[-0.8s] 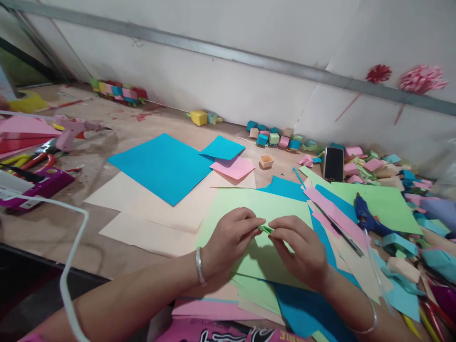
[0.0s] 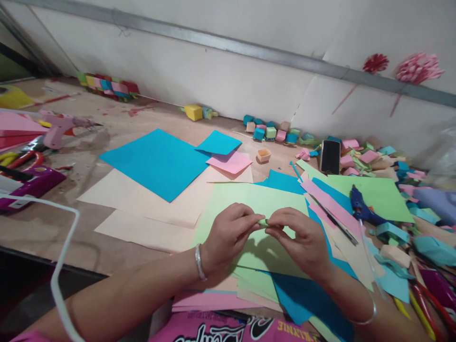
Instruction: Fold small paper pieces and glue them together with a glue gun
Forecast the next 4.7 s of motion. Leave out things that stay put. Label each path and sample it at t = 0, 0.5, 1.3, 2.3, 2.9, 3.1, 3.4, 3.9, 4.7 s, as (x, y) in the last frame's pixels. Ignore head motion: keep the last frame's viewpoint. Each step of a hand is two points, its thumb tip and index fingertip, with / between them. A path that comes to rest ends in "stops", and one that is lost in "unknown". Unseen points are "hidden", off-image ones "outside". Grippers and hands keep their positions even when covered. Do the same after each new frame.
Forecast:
small light green folded paper: (264, 222) (266, 226) (268, 235) (260, 229) (259, 212) (261, 214) (268, 221) (262, 214) (266, 219)
left hand: (260, 225)/(266, 219) (262, 229)/(267, 227) (271, 238)/(267, 242) (261, 229)/(264, 210) (262, 223)/(264, 229) (257, 222)/(260, 227) (261, 229)/(265, 233) (257, 221)/(260, 229) (255, 223)/(257, 226)
right hand: (269, 228)/(269, 228) (272, 230)/(273, 236) (270, 235)/(270, 230) (272, 229)/(267, 227) (263, 233)/(265, 235) (266, 228)/(275, 222) (269, 227)/(269, 230) (288, 221)/(284, 214) (285, 221)/(284, 226)

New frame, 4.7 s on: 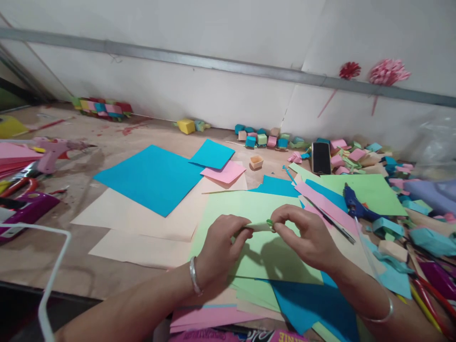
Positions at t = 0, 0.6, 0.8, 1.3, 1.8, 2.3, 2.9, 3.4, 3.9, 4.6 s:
left hand: (251, 231)/(253, 233) (257, 234)/(257, 236) (252, 234)/(255, 229) (245, 232)/(248, 239) (247, 236)/(246, 243) (250, 243)/(245, 247) (256, 235)/(252, 233) (253, 226)/(250, 230) (251, 223)/(247, 230) (243, 236)/(244, 243)
right hand: (278, 226)/(277, 231) (271, 220)/(272, 210) (271, 222)/(270, 211) (274, 226)/(272, 226) (267, 230)/(265, 234) (274, 241)/(271, 242) (276, 222)/(268, 220) (275, 222)/(268, 225) (271, 223)/(269, 229) (273, 227)/(272, 236)

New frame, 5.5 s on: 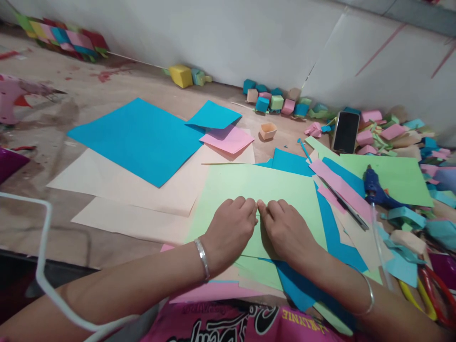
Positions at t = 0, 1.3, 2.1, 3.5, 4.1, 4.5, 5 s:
small light green folded paper: (257, 211) (261, 205) (261, 207) (257, 217) (257, 217) (255, 219) (260, 227)
left hand: (254, 217)/(253, 215) (253, 202)/(248, 204) (258, 223)/(252, 220) (256, 220)/(254, 223) (262, 216)/(269, 210) (264, 213)/(268, 212) (262, 223)/(264, 227)
right hand: (268, 214)/(261, 205) (279, 208)/(270, 190) (272, 224)/(248, 218) (284, 208)/(279, 213) (266, 215)/(265, 204) (270, 216)/(265, 216) (283, 194)/(279, 196)

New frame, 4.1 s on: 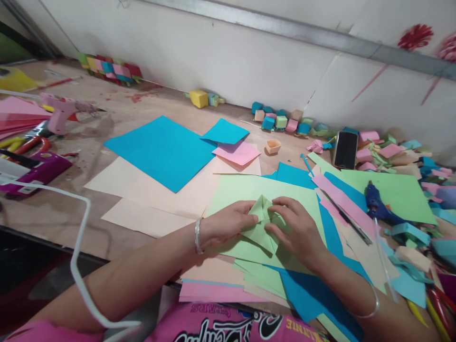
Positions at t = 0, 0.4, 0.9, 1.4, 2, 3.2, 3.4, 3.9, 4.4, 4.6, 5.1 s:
small light green folded paper: (262, 223) (261, 225) (266, 232) (264, 234) (265, 214) (254, 209) (255, 217) (260, 228) (260, 224) (260, 226) (267, 226)
left hand: (268, 221)/(273, 217) (269, 218)/(273, 218) (268, 227)/(269, 232) (271, 226)/(272, 231) (266, 207)/(268, 219) (257, 199)/(259, 195) (259, 212)/(265, 207) (250, 219)/(258, 215) (243, 209)/(244, 215) (241, 212)/(240, 217) (245, 222)/(256, 217)
right hand: (271, 222)/(270, 212) (275, 222)/(270, 222) (287, 203)/(283, 205) (285, 206)/(283, 199) (270, 228)/(263, 228) (263, 248)/(259, 250) (268, 245)/(268, 230) (283, 219)/(278, 222) (281, 212)/(276, 217) (280, 213)/(276, 216) (294, 210)/(282, 209)

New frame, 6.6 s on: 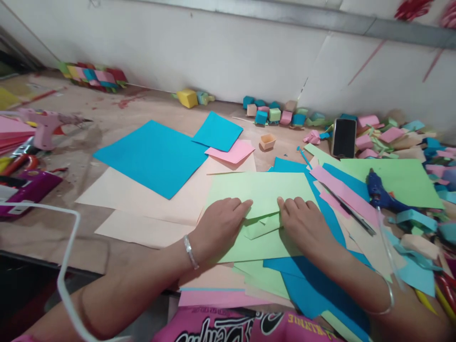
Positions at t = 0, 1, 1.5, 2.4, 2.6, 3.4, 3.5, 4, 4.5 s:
small light green folded paper: (261, 223) (262, 225) (255, 227) (262, 233) (262, 233) (262, 232) (261, 232) (254, 230) (252, 226)
left hand: (243, 217)/(251, 208) (245, 228)/(255, 231) (251, 219)/(252, 207) (246, 224)/(244, 231) (247, 225)/(244, 233) (239, 223)/(237, 232) (238, 222)/(236, 231) (230, 220)/(231, 228) (212, 209)/(220, 216)
right hand: (292, 212)/(280, 204) (278, 213)/(275, 218) (268, 217)/(270, 224) (285, 229)/(279, 232) (287, 235)/(278, 236) (295, 230)/(284, 230) (295, 230)/(283, 229) (282, 231)/(269, 222) (283, 231)/(272, 225)

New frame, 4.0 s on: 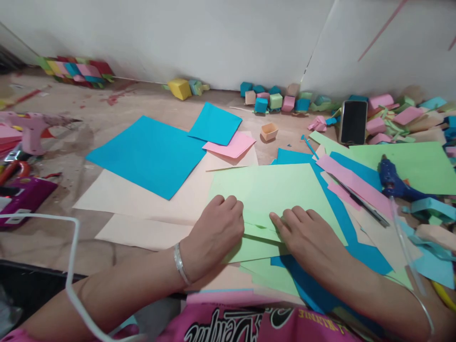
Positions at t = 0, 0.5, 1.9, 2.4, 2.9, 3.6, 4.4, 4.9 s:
small light green folded paper: (259, 228) (257, 222) (253, 215) (259, 238) (258, 239) (261, 247) (259, 247) (260, 251)
left hand: (233, 218)/(235, 227) (214, 209)/(223, 215) (247, 238)/(270, 205) (268, 231)/(272, 221) (268, 233)/(268, 222) (267, 234)/(268, 235) (258, 218)/(265, 221) (264, 225)/(266, 222)
right hand: (289, 227)/(274, 218) (289, 227)/(278, 221) (277, 221)/(276, 217) (274, 219)/(278, 223) (273, 224)/(272, 225) (272, 224)/(276, 223) (268, 229)/(266, 224) (271, 229)/(269, 225)

